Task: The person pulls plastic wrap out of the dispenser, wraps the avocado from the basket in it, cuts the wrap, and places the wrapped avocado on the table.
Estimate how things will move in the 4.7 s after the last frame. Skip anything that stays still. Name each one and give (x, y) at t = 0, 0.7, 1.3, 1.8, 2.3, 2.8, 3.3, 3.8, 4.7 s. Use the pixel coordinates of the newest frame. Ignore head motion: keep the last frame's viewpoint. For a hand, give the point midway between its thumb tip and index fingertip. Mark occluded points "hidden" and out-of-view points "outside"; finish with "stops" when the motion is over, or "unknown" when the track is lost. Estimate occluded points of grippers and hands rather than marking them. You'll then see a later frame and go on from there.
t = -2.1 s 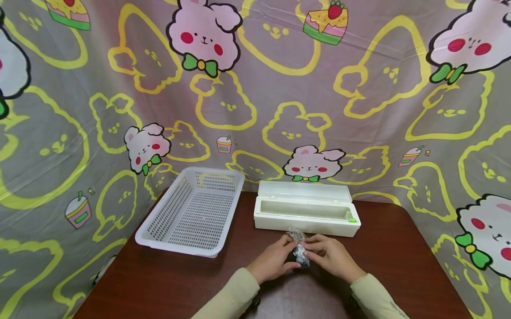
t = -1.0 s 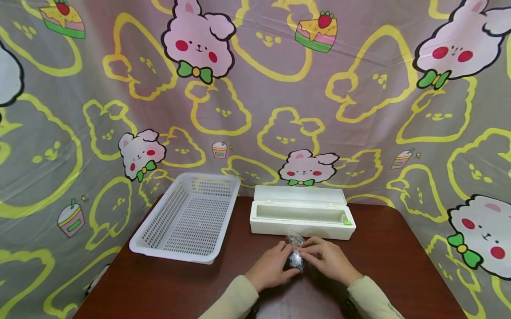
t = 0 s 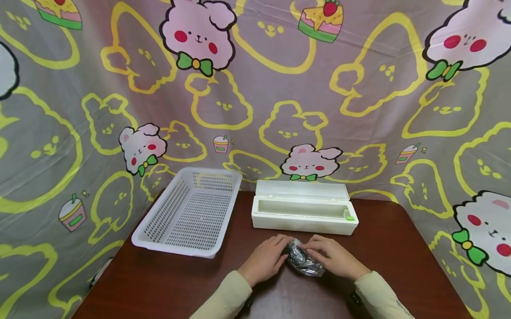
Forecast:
plastic-wrapped avocado: (299, 256) (294, 254) (292, 254) (290, 253) stops
right hand: (303, 249) (297, 259) (297, 252) (296, 251) (297, 248) (297, 245) (297, 246) (294, 249) (294, 250)

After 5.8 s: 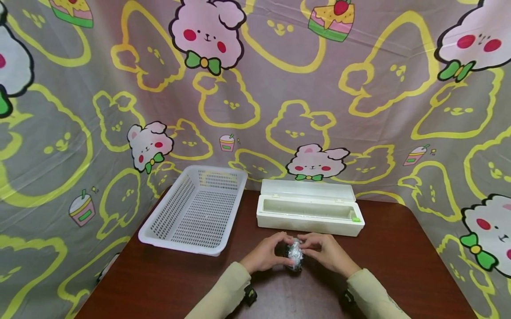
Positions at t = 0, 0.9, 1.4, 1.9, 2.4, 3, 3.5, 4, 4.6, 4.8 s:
left hand: (295, 255) (295, 255) (296, 255) (295, 255) (295, 255) (296, 256) (295, 253) (292, 240) (280, 204) (280, 204)

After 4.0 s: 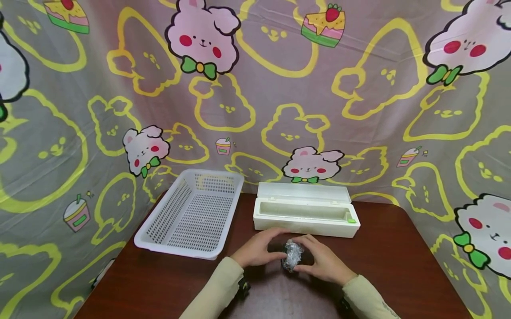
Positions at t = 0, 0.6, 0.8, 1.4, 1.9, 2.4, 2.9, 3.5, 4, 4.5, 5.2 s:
plastic-wrapped avocado: (293, 255) (293, 257) (293, 257) (294, 258) (294, 257) (292, 257) (291, 257) (306, 239) (340, 212) (366, 207) (380, 210)
left hand: (288, 242) (276, 206) stops
right hand: (291, 255) (292, 255) (291, 255) (292, 256) (289, 257) (287, 258) (286, 259) (303, 239) (337, 214) (362, 207) (378, 208)

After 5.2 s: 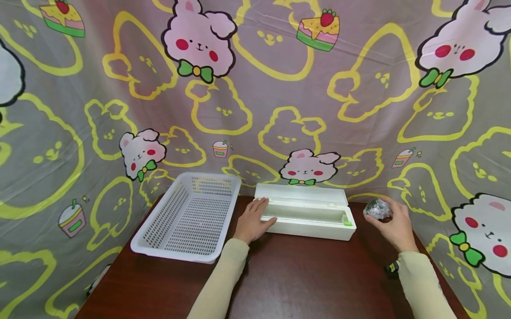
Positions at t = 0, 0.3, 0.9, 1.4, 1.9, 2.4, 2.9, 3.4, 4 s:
plastic-wrapped avocado: (377, 211) (375, 216) (373, 225) stops
right hand: (375, 208) (373, 214) (370, 223) stops

